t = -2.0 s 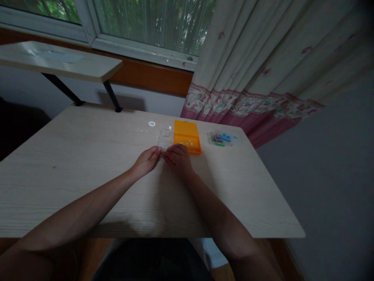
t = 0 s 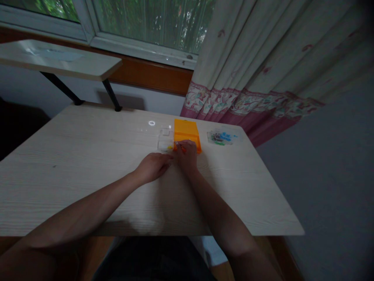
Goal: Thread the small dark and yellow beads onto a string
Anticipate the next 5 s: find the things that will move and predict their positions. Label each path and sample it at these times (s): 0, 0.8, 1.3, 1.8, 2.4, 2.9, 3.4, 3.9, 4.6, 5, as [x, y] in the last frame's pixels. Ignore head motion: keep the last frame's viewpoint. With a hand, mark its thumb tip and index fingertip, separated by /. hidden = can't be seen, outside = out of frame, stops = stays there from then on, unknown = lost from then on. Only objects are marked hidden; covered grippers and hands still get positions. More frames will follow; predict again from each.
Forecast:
thin string with small beads: [169, 160] [170, 159] [169, 160] [169, 160] [167, 155] [161, 151] [161, 151] [161, 151] [167, 156] [168, 158]
left hand: [168, 165]/[172, 159] [168, 165]/[169, 165] [169, 164]/[165, 165] [169, 166]/[169, 162] [167, 158]/[165, 159] [160, 145]/[158, 154] [161, 147]/[162, 154] [162, 147]/[162, 155] [166, 159]/[165, 164] [168, 161]/[165, 165]
right hand: [178, 143]/[175, 144] [177, 143]/[176, 145] [177, 143]/[176, 145] [177, 143]/[176, 144] [177, 143]/[176, 144] [165, 153]/[163, 149] [164, 155]/[160, 153] [162, 155]/[160, 154] [173, 145]/[172, 145] [175, 143]/[174, 143]

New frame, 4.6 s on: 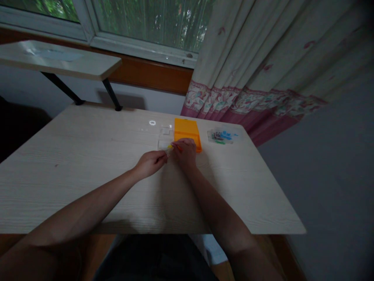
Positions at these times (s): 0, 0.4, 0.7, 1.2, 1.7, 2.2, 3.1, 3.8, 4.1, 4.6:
left hand: [166, 158]/[166, 163] [168, 160]/[166, 164] [169, 163]/[174, 155] [172, 167]/[177, 160] [172, 166]/[173, 162] [170, 163]/[169, 163] [162, 145]/[159, 154] [162, 145]/[159, 155] [160, 144]/[160, 155] [170, 161]/[166, 167]
right hand: [173, 144]/[172, 144] [175, 142]/[174, 142] [179, 141]/[177, 142] [178, 141]/[176, 142] [178, 141]/[176, 143] [178, 141]/[176, 142] [164, 153]/[161, 151] [163, 155]/[160, 154] [166, 151]/[164, 150] [173, 144]/[173, 142]

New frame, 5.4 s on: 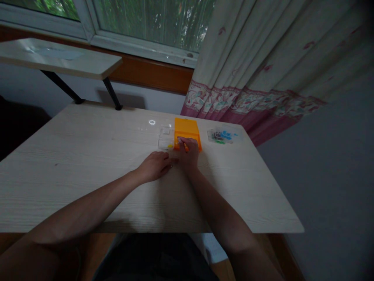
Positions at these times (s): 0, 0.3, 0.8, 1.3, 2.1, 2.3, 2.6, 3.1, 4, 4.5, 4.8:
thin string with small beads: [171, 159] [171, 159] [171, 159] [171, 158] [162, 150] [162, 150] [162, 150] [163, 152] [166, 152] [170, 155] [174, 156]
left hand: [170, 166]/[178, 160] [170, 166]/[174, 162] [171, 165]/[173, 162] [170, 163]/[169, 163] [162, 144]/[158, 154] [163, 145]/[160, 154] [164, 146]/[160, 156] [161, 143]/[159, 157] [163, 146]/[162, 158] [165, 151]/[166, 158] [166, 151]/[166, 158]
right hand: [181, 141]/[178, 139] [181, 141]/[178, 139] [181, 141]/[178, 139] [181, 141]/[178, 139] [164, 153]/[161, 151] [163, 154]/[161, 152] [162, 155]/[161, 153] [185, 140]/[184, 140] [194, 138]/[192, 139] [189, 145]/[191, 156] [183, 150]/[183, 159]

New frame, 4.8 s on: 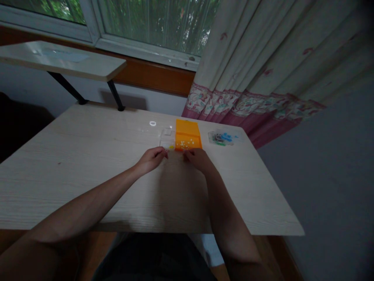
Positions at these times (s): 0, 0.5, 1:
right hand: [184, 151]/[184, 160] [184, 143]/[183, 155] [174, 148]/[172, 158]

